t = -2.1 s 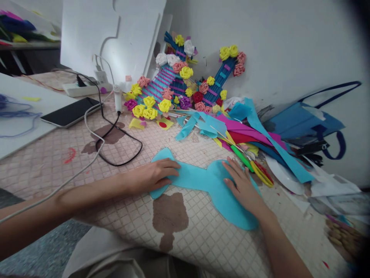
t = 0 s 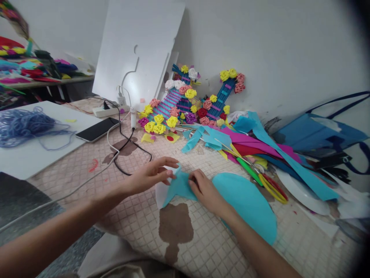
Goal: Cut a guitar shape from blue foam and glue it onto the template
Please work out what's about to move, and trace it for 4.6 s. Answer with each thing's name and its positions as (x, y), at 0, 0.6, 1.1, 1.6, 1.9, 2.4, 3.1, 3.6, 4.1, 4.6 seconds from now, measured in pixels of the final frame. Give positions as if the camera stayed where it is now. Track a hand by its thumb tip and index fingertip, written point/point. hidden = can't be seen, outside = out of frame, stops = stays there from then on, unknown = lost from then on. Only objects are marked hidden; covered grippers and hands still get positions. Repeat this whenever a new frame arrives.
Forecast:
blue foam guitar cutout: (217, 192) (218, 195) (218, 192) (215, 192) (213, 191) (212, 191) (210, 189) (211, 189) (215, 192) (214, 193)
left hand: (175, 174)/(181, 166) (182, 197)/(194, 186) (187, 204)/(195, 187) (155, 176)/(163, 171) (150, 170)/(156, 164) (153, 177)/(159, 172) (169, 212)/(183, 207) (150, 173)/(152, 156) (182, 195)/(189, 180) (190, 199)/(200, 186)
right hand: (191, 182)/(191, 184) (195, 177)/(192, 184) (201, 174)/(195, 182) unknown

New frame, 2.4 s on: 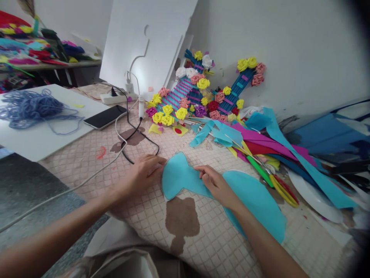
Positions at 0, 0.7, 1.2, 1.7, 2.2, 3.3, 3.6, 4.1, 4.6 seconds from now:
blue foam guitar cutout: (222, 188) (220, 186) (220, 186) (225, 190) (222, 190) (220, 191) (218, 191) (240, 212) (224, 180)
left hand: (160, 169)/(166, 165) (177, 205)/(191, 202) (158, 164)/(160, 147) (190, 189)/(197, 175) (196, 194)/(207, 182) (157, 187)/(175, 177) (156, 182)/(171, 178) (167, 160)/(169, 162) (174, 156)/(175, 151)
right hand: (202, 173)/(194, 171) (200, 175)/(194, 171) (205, 171)/(194, 170) (241, 171)/(235, 166) (219, 204)/(215, 181) (264, 248)/(258, 213) (270, 248)/(260, 226) (323, 230)/(318, 229) (263, 193)/(264, 197)

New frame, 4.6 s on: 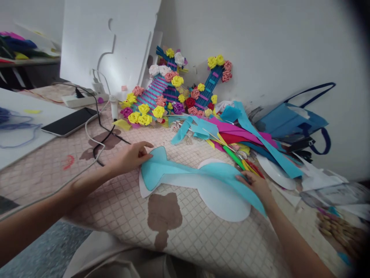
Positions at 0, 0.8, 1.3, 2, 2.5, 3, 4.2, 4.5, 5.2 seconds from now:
blue foam guitar cutout: (202, 171) (198, 182) (197, 178) (197, 180) (198, 179) (198, 178) (197, 178) stops
left hand: (152, 156)/(154, 151) (151, 179)/(163, 172) (152, 180)/(163, 166) (148, 188)/(160, 166) (147, 187)/(160, 166) (147, 187)/(160, 166) (201, 187)/(209, 176) (201, 189)/(209, 175) (201, 188)/(207, 173)
right hand: (236, 177)/(237, 180) (218, 190)/(214, 175) (218, 186)/(214, 170) (216, 190)/(213, 171) (209, 202)/(206, 174) (206, 200)/(204, 172) (205, 200)/(204, 172) (205, 200)/(204, 171) (211, 207)/(209, 173)

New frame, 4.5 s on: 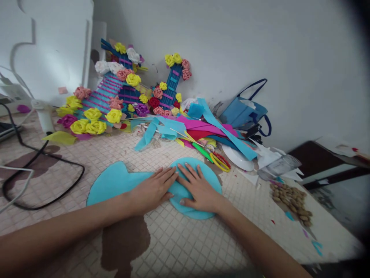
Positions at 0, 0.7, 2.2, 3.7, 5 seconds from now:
left hand: (172, 195)/(179, 177) (173, 194)/(177, 175) (175, 197)/(178, 180) (124, 200)/(137, 174) (97, 196)/(109, 174)
right hand: (177, 206)/(174, 175) (183, 212)/(179, 176) (168, 194)/(167, 167) (167, 205)/(165, 171) (169, 202)/(165, 170)

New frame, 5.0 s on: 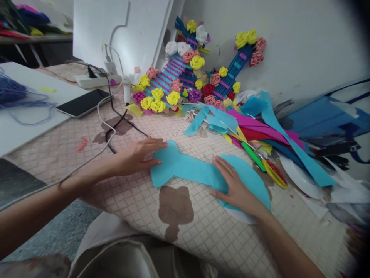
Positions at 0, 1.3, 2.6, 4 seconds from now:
left hand: (160, 162)/(168, 148) (153, 186)/(171, 150) (192, 184)/(201, 162) (188, 174)/(199, 159)
right hand: (210, 190)/(213, 160) (210, 190)/(212, 161) (210, 195)/(213, 162) (224, 185)/(223, 162)

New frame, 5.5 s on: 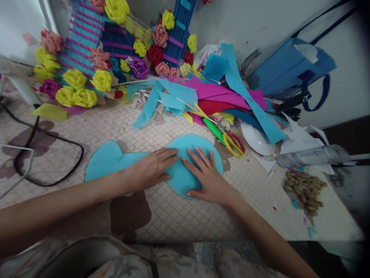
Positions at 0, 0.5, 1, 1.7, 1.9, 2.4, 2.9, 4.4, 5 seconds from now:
left hand: (169, 175)/(180, 159) (171, 173)/(181, 160) (170, 173)/(181, 160) (168, 176)/(178, 163) (167, 176)/(179, 163) (170, 181)/(181, 162) (170, 181)/(181, 165) (143, 183)/(150, 163) (111, 184)/(117, 157)

